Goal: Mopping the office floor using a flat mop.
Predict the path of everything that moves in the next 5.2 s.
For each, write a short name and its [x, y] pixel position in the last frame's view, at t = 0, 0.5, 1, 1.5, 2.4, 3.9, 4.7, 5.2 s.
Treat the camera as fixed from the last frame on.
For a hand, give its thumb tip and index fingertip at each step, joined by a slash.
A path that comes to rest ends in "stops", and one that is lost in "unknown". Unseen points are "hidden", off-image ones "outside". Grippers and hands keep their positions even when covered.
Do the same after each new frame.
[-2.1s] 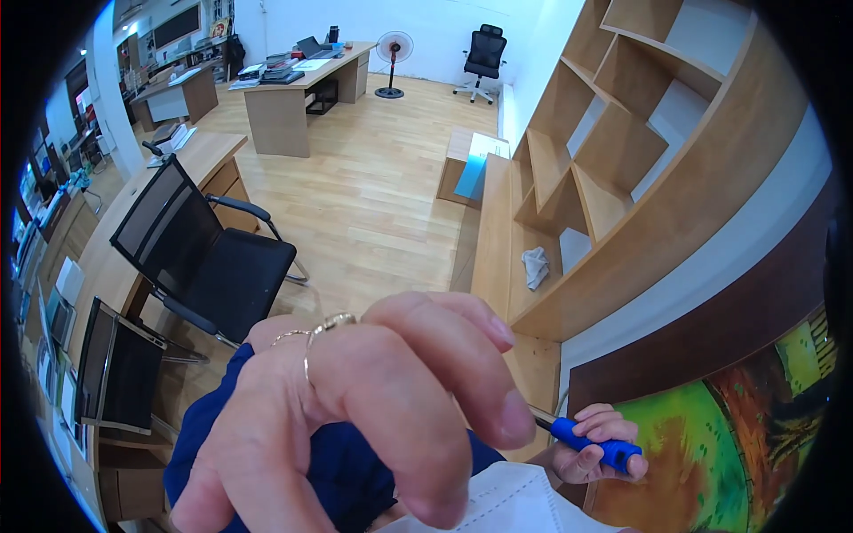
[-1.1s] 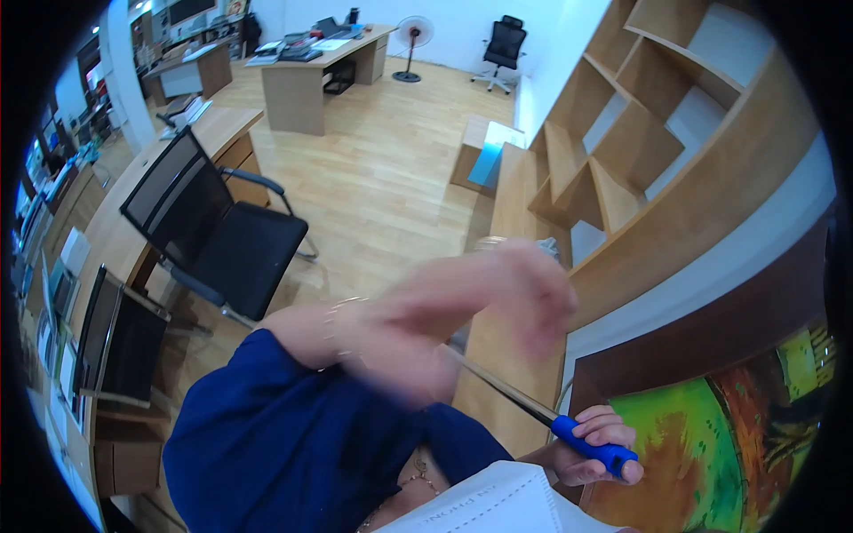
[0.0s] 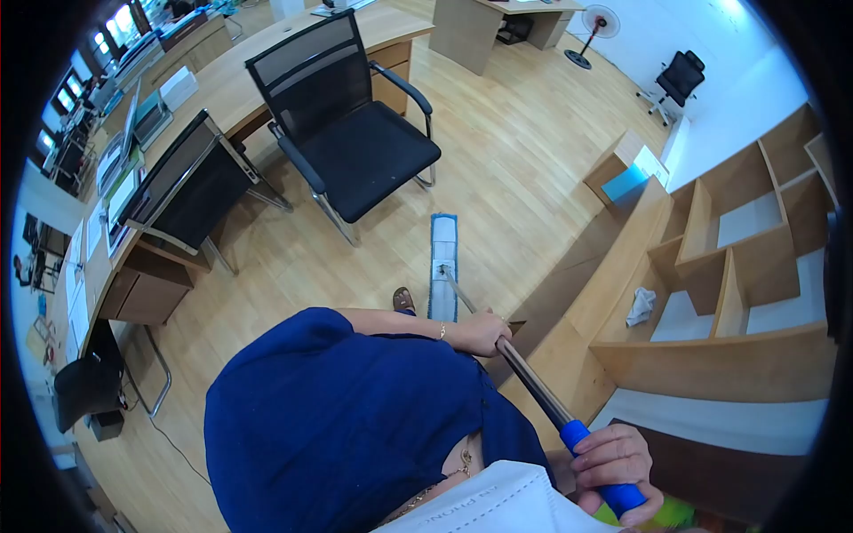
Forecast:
flat mop with blue grip: [496, 338] [454, 256] [411, 246] [424, 279] [285, 294] [267, 432] [286, 456] [215, 430]
left hand: [501, 351]/[493, 348] [466, 267]/[454, 269] [425, 244]/[413, 250] [437, 279]/[435, 278] [180, 361]/[182, 229] [146, 473]/[153, 462] [176, 496]/[186, 487] [118, 469]/[126, 467]
right hand: [598, 523]/[601, 510] [548, 370]/[584, 354] [480, 318]/[508, 298] [532, 370]/[570, 346] [272, 301]/[282, 293] [308, 396]/[319, 408] [340, 419]/[349, 429] [272, 404]/[278, 406]

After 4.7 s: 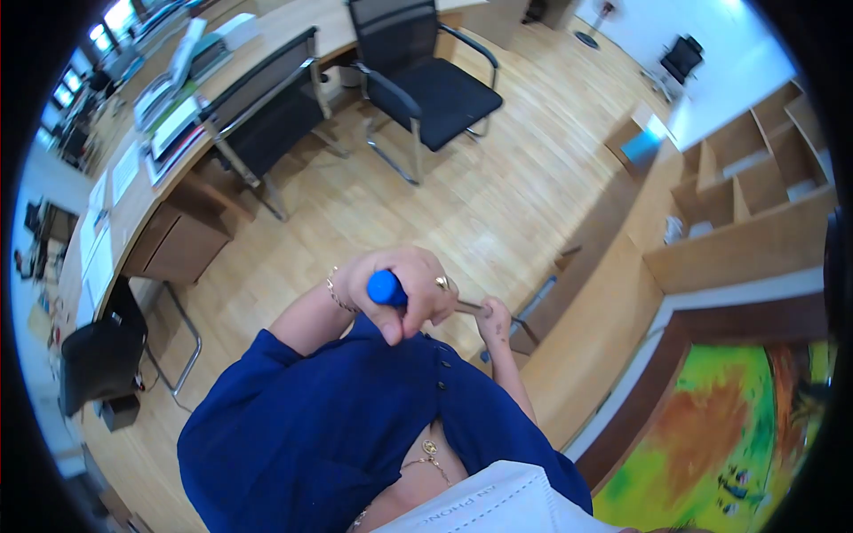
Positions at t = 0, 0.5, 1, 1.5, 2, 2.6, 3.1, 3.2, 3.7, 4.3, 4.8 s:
flat mop with blue grip: [472, 309] [374, 298] [205, 287] [222, 227] [208, 256] [236, 295] [266, 260] [258, 265] [161, 345] [175, 320] [311, 303]
left hand: [387, 351]/[400, 334] [217, 360]/[238, 353] [88, 378]/[98, 366] [189, 282]/[181, 288] [165, 306]/[163, 312] [161, 401]/[153, 383] [190, 337]/[189, 335] [176, 340]/[176, 343] [78, 436]/[80, 414] [85, 397]/[87, 378] [198, 354]/[206, 340]
right hand: [475, 302]/[485, 311] [398, 297]/[404, 299] [250, 294]/[257, 290] [250, 228]/[254, 222] [240, 257]/[245, 248] [276, 290]/[285, 280] [303, 251]/[311, 248] [293, 256]/[301, 250] [216, 345]/[224, 334] [232, 314]/[242, 309] [358, 288]/[366, 292]

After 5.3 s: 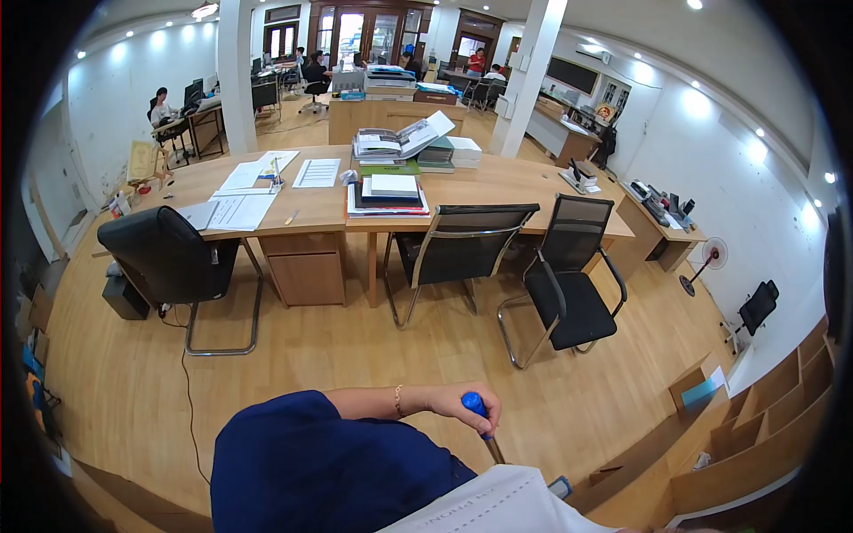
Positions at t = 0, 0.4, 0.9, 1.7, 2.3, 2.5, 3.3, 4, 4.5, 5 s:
flat mop with blue grip: [497, 454] [451, 451] [378, 428] [403, 431] [253, 386] [241, 364] [247, 352] [259, 356] [204, 377] [193, 379]
left hand: [486, 432]/[486, 432] [412, 415]/[409, 417] [284, 452]/[298, 431] [317, 443]/[314, 438] [147, 392]/[151, 389] [150, 361]/[150, 359] [181, 371]/[172, 370] [201, 381]/[194, 385] [135, 395]/[130, 393] [124, 407]/[120, 398]
right hand: [498, 466]/[500, 474] [441, 450]/[450, 456] [359, 425]/[374, 428] [416, 432]/[421, 433] [290, 387]/[294, 385] [280, 368]/[281, 366] [279, 364]/[285, 366] [285, 367]/[289, 368] [237, 392]/[242, 390] [230, 396]/[232, 393]

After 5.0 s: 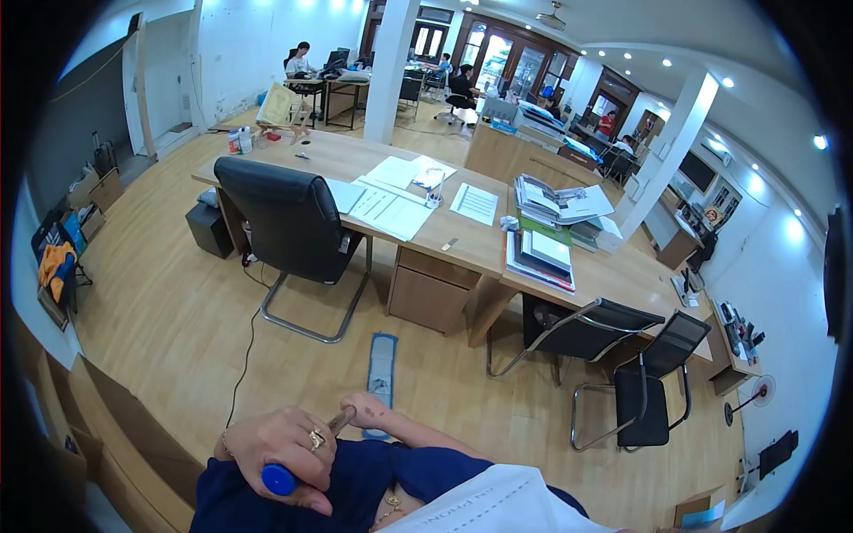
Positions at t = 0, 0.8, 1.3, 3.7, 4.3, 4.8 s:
flat mop with blue grip: [345, 416] [480, 483] outside outside [294, 514] outside
left hand: [333, 509]/[318, 490] [412, 519]/[423, 502] outside [224, 509]/[247, 505] [139, 476]/[156, 476] outside
right hand: [346, 416]/[348, 413] [450, 474]/[451, 477] outside [362, 525]/[359, 531] [323, 491]/[326, 492] unknown

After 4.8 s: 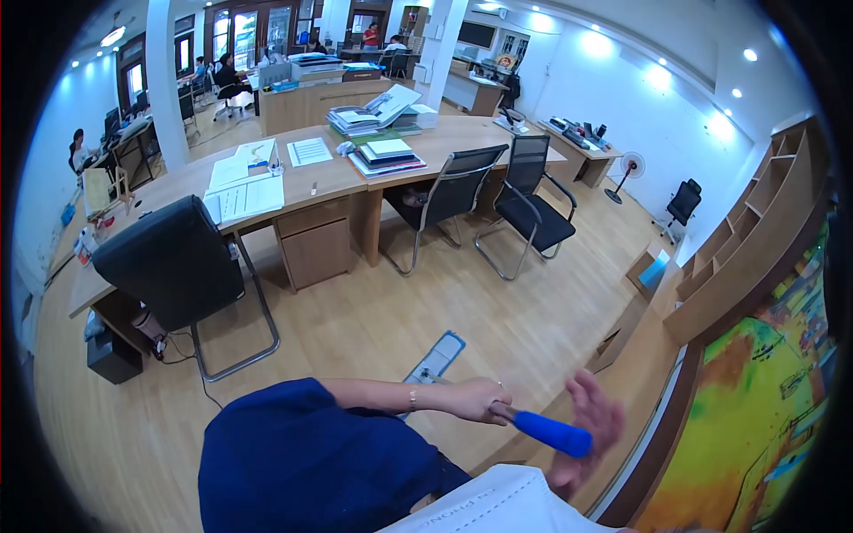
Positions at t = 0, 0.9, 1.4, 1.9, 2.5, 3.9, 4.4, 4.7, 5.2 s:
flat mop with blue grip: [497, 408] [361, 356] [313, 316] [311, 342] [321, 473] [164, 415] [147, 397] [153, 416] [180, 503]
left hand: [504, 426]/[493, 411] [393, 383]/[384, 374] [342, 343]/[336, 336] [332, 358]/[331, 356] [346, 504]/[345, 499] [230, 462]/[229, 452] [211, 435]/[208, 430] [214, 451]/[213, 447] outside
right hand: [555, 492]/[613, 395] [362, 403]/[384, 392] [298, 343]/[303, 341] [291, 400]/[292, 400] outside unknown

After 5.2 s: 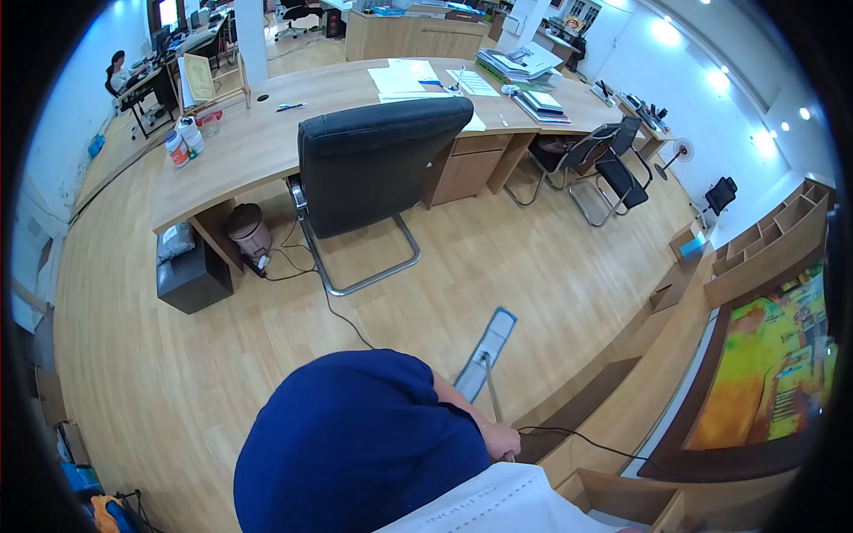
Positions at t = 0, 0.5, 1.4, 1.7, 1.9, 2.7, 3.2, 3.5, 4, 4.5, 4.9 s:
flat mop with blue grip: [500, 420] [498, 453] [357, 396] [318, 394] [283, 376] [209, 351] [277, 389] [355, 409] [444, 450] [374, 452] [273, 421]
left hand: [499, 461]/[502, 455] [494, 486]/[496, 482] [394, 425]/[391, 417] [360, 423]/[359, 415] [350, 413]/[351, 400] [109, 365]/[102, 351] [177, 440]/[174, 432] [262, 492]/[273, 478] [369, 506]/[376, 499] [265, 511]/[269, 508] [185, 496]/[186, 495]
right hand: outside/[550, 519] outside outside outside outside/[196, 513] [251, 350]/[267, 349] [314, 374]/[324, 376] [374, 386]/[377, 389] [438, 431]/[440, 433] [381, 430]/[387, 432] [309, 399]/[316, 397]

